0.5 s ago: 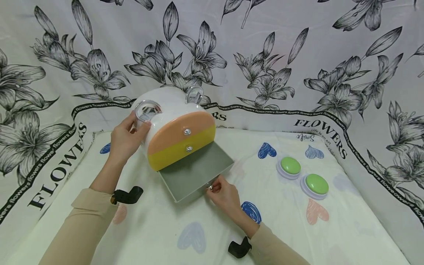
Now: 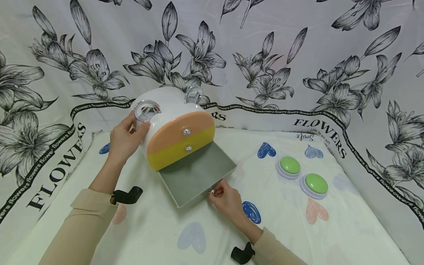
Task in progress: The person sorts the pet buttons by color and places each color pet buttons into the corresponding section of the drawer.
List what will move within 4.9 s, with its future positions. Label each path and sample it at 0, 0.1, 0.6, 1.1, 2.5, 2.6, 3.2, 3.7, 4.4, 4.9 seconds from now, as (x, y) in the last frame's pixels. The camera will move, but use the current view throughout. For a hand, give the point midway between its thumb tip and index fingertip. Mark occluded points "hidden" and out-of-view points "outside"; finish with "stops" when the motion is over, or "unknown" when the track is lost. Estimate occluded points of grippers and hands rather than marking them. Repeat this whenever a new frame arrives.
green pet button: (315, 185) (315, 185) (315, 185) (315, 185) (315, 185) (315, 185) (315, 184) (315, 184) (317, 182) (313, 176)
right hand: (208, 195) (208, 196) (209, 196) (216, 193) (312, 169) (315, 172) (317, 183) (316, 188) (319, 184) (314, 177)

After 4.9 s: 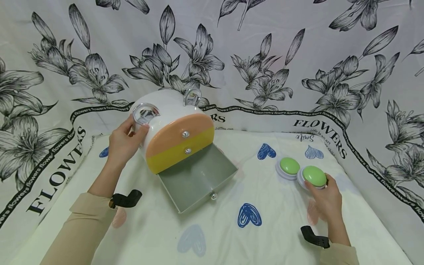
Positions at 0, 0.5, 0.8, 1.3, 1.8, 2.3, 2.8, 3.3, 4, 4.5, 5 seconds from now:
green pet button: (313, 177) (304, 169) (289, 164) (261, 156) (237, 155) (215, 163) (199, 169) (191, 170) stops
right hand: (314, 178) (305, 168) (290, 164) (261, 157) (236, 155) (213, 164) (197, 169) (189, 170) stops

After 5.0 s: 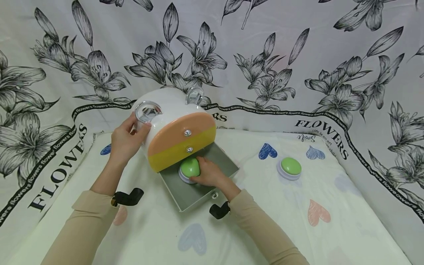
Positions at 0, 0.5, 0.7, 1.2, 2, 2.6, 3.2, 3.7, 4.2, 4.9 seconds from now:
green pet button: (290, 168) (290, 168) (290, 168) (290, 168) (290, 168) (290, 168) (290, 167) (290, 167) (287, 165) (275, 156)
right hand: (188, 168) (197, 161) (205, 158) (234, 152) (276, 148) (287, 160) (289, 165) (288, 167) (286, 164) (274, 155)

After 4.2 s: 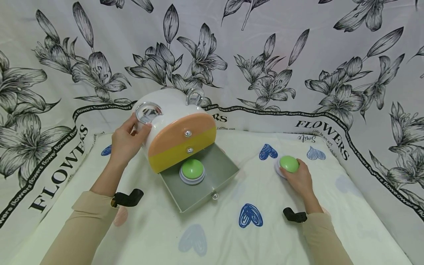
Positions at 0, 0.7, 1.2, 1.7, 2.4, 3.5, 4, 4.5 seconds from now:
green pet button: (288, 166) (275, 157) (262, 153) (242, 155) (219, 167) (212, 172) (210, 174) (209, 176)
right hand: (286, 164) (274, 156) (259, 152) (240, 154) (215, 165) (207, 172) (205, 174) (204, 176)

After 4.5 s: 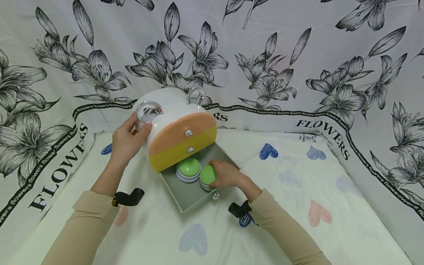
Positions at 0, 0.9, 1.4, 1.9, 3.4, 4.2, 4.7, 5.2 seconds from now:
gray-green drawer: (199, 177) (199, 177) (199, 177) (199, 177) (199, 177) (198, 175) (196, 172) (194, 168)
right hand: (204, 176) (205, 172) (209, 170) (220, 179) (210, 198) (209, 193) (203, 186) (198, 180)

